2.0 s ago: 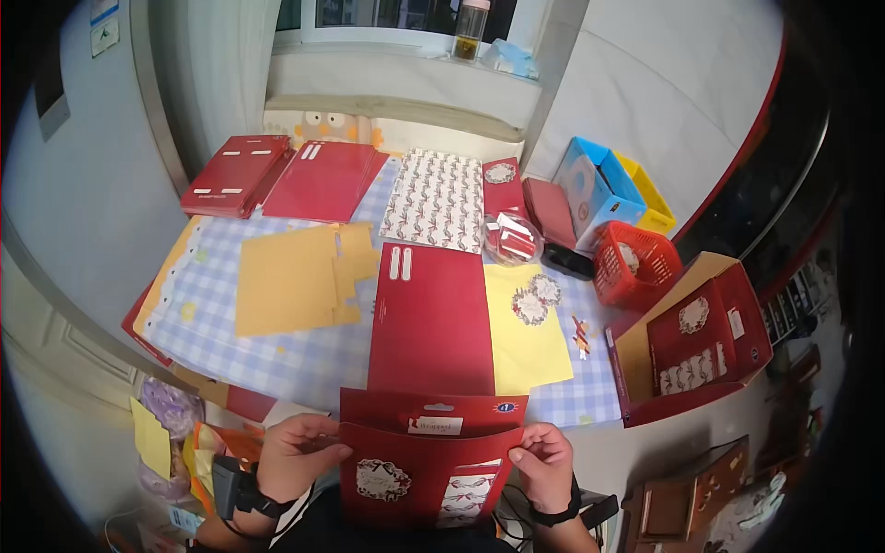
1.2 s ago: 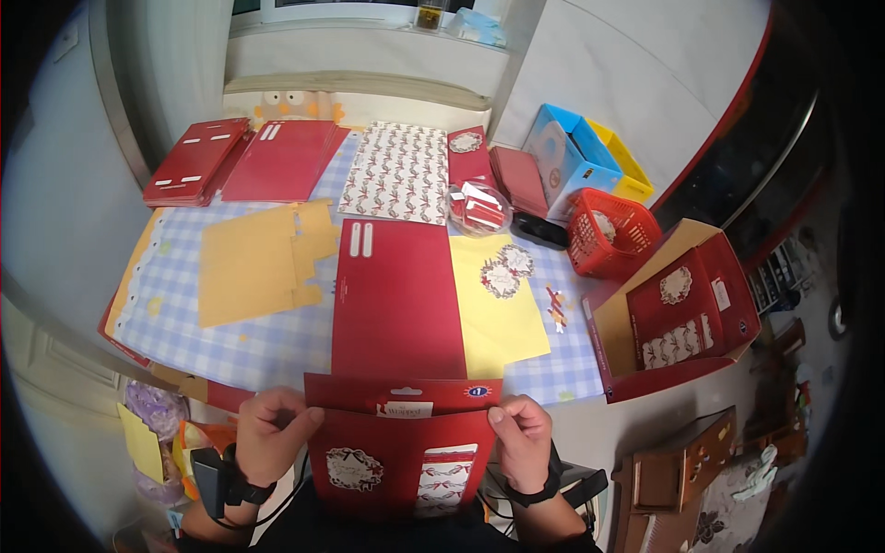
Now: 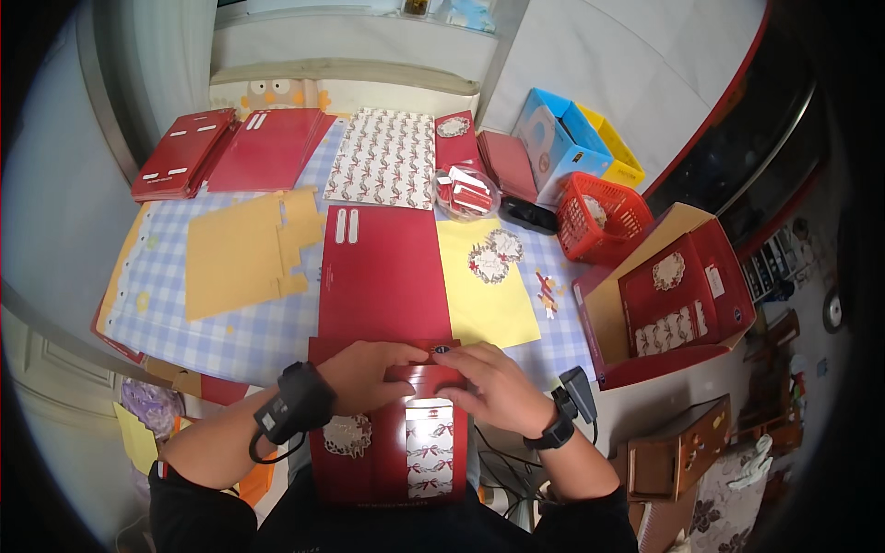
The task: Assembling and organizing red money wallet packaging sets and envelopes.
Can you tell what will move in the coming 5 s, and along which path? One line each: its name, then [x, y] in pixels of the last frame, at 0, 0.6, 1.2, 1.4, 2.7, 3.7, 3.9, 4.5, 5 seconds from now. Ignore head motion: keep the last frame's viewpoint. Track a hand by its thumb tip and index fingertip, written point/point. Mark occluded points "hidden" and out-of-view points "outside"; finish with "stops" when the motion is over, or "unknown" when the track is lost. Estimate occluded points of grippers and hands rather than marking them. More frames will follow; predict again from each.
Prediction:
left hand: [405, 387]/[418, 360] [408, 367]/[419, 357] [430, 371]/[439, 359] [429, 374]/[436, 366] [360, 366]/[360, 362] [318, 370]/[323, 360] [313, 388]/[325, 369] [310, 389]/[304, 352] [314, 391]/[317, 365]
right hand: [445, 395]/[441, 358] [444, 394]/[437, 367] [448, 395]/[439, 370] [444, 399]/[438, 375] [410, 399]/[401, 379] [394, 396]/[383, 376] [392, 397]/[382, 375] [396, 396]/[390, 376] [394, 396]/[390, 377]

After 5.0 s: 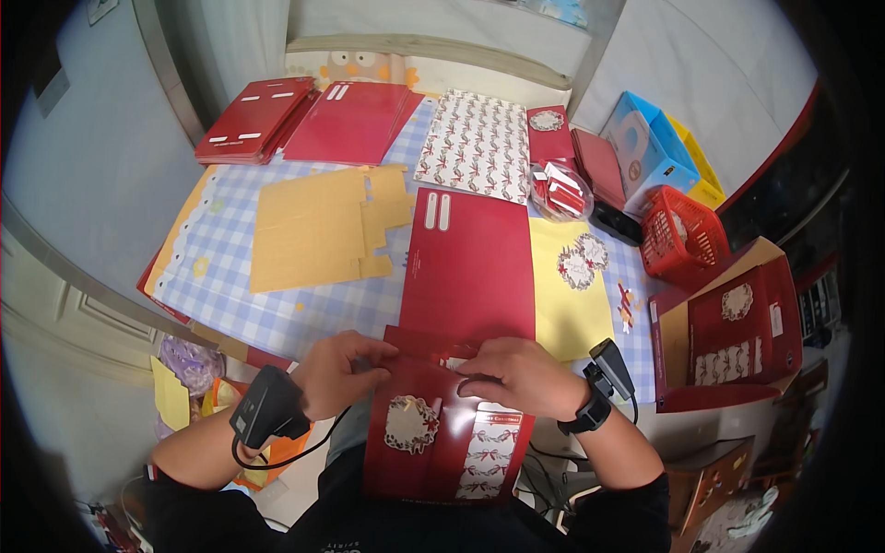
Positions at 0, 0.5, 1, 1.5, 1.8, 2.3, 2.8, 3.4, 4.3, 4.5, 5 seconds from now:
red wallet package with wreath and bow-pattern windows: [449, 419] [450, 419] [449, 420] [449, 420] [451, 420] [466, 423] [470, 434] [459, 444] [445, 437] stops
left hand: [383, 379]/[389, 352] [389, 379]/[387, 367] [389, 372]/[384, 365] [382, 363]/[382, 367] [385, 367]/[384, 371] [404, 381]/[402, 380] [400, 402]/[406, 392] [408, 424]/[414, 416] [384, 392]/[383, 349] [388, 398]/[401, 366] [386, 382]/[392, 343]
right hand: [468, 394]/[466, 373] [468, 390]/[472, 377] [490, 383]/[498, 377] [495, 383]/[502, 381] [512, 386]/[519, 384] [531, 404]/[538, 400] [549, 415]/[547, 415] [538, 430]/[538, 430] [532, 405]/[523, 391] [528, 407]/[521, 389] [527, 405]/[531, 373]

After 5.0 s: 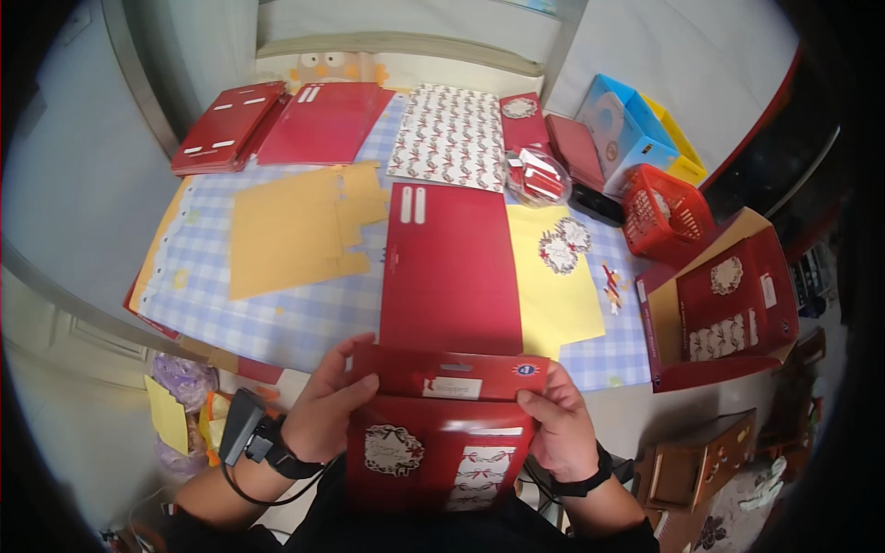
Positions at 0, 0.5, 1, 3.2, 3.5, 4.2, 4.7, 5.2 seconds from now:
red wallet package with wreath and bow-pattern windows: [441, 430] [440, 428] [440, 432] [459, 452] [473, 445] [532, 382] [545, 275] [548, 256]
left hand: [372, 382]/[375, 342] [359, 410]/[367, 384] [372, 419]/[382, 393] [352, 456]/[372, 444] [361, 443]/[385, 433] [439, 380]/[459, 370] [447, 274]/[429, 189] [453, 272]/[454, 226]
right hand: [519, 395]/[519, 362] [517, 406]/[525, 394] [510, 420]/[510, 398] [539, 464]/[536, 448] [558, 454]/[557, 447] [596, 402]/[600, 390] [633, 298]/[650, 248] [638, 277]/[661, 218]

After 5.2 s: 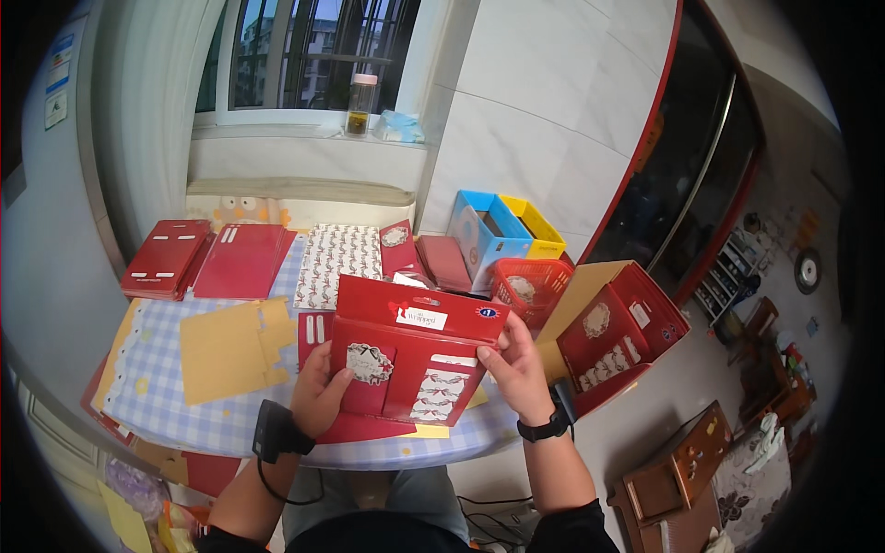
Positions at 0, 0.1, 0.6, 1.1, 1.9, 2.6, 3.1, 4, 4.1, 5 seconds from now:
red wallet package with wreath and bow-pattern windows: [412, 351] [412, 353] [418, 356] [415, 358] [418, 358] [418, 356] [418, 360] [426, 365] [418, 368] [412, 370]
left hand: [348, 374]/[345, 341] [347, 377]/[344, 343] [354, 377]/[350, 343] [361, 357]/[357, 340] [354, 356]/[362, 342] [383, 373]/[342, 333] [369, 385]/[332, 339] [371, 391]/[355, 365] [366, 389]/[341, 360] [321, 355]/[313, 329]
right hand: [483, 350]/[497, 302] [478, 355]/[487, 315] [463, 365]/[474, 333] [472, 362]/[472, 337] [474, 363]/[476, 339] [473, 361]/[474, 339] [487, 364]/[527, 323] [495, 366]/[498, 354] [480, 372]/[478, 361] [490, 390]/[534, 305]

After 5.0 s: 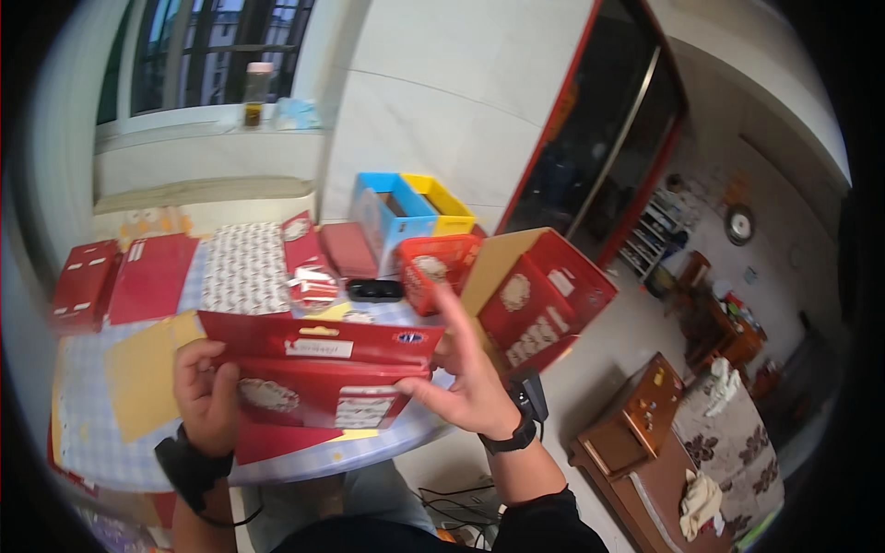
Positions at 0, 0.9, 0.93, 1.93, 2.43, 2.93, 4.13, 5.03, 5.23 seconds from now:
red wallet package with wreath and bow-pattern windows: [321, 373] [611, 241] [606, 247] [531, 311] stops
flat red packaging sleeve with white adhesive strips: [86, 283] [86, 283] [86, 283] [86, 283] [86, 283] [86, 283] [79, 280] [265, 405] [275, 413]
left hand: [228, 369]/[215, 343] [271, 411]/[242, 350] [271, 412]/[243, 351] [244, 430]/[243, 414] [156, 431]/[138, 411] [95, 358]/[83, 347] [90, 314]/[86, 312] [190, 441]/[189, 432] [244, 480]/[235, 469]
right hand: [405, 386]/[439, 290] [662, 241]/[663, 235] [657, 241]/[658, 235] [551, 327]/[555, 316] [306, 421]/[315, 407] [309, 420]/[308, 406] [314, 430]/[312, 418] [398, 399]/[429, 356] [376, 418]/[361, 402]

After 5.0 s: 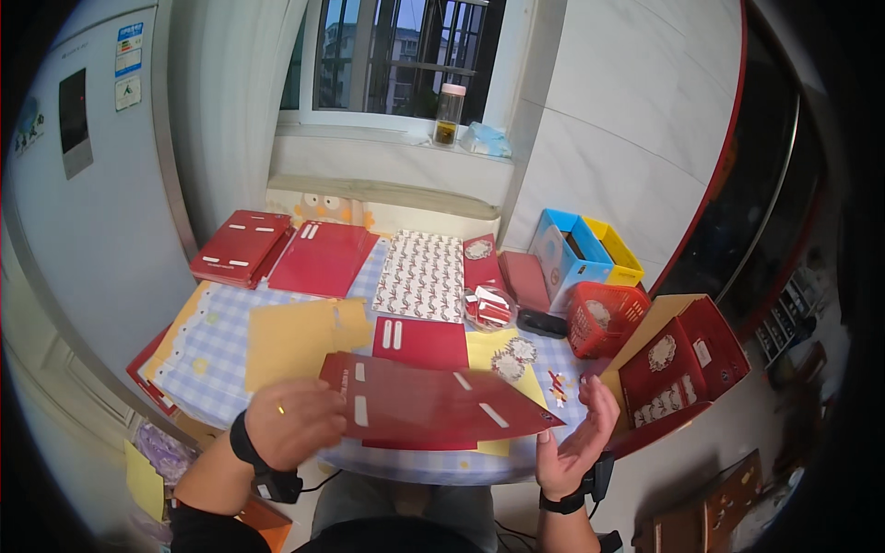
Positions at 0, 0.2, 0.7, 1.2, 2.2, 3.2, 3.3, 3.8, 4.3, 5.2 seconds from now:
flat red packaging sleeve with white adhesive strips: [431, 401] [428, 410] [423, 411] [425, 416] [422, 421] [426, 421] [426, 421] [424, 422] stops
left hand: [332, 413]/[336, 406] [360, 460]/[357, 448] [410, 403]/[415, 360] [407, 405]/[402, 384] [404, 421]/[390, 416] [403, 413]/[389, 391] [408, 414]/[400, 390] [395, 416]/[399, 404] [387, 436]/[398, 413] [399, 471]/[403, 427]
right hand: [546, 424]/[588, 391] [513, 438]/[507, 420] [451, 409]/[455, 367] [444, 401]/[441, 384] [439, 416]/[438, 406] [447, 413]/[451, 394] [447, 411]/[448, 395] [443, 404]/[439, 399] [441, 431]/[432, 408] [444, 401]/[447, 381]

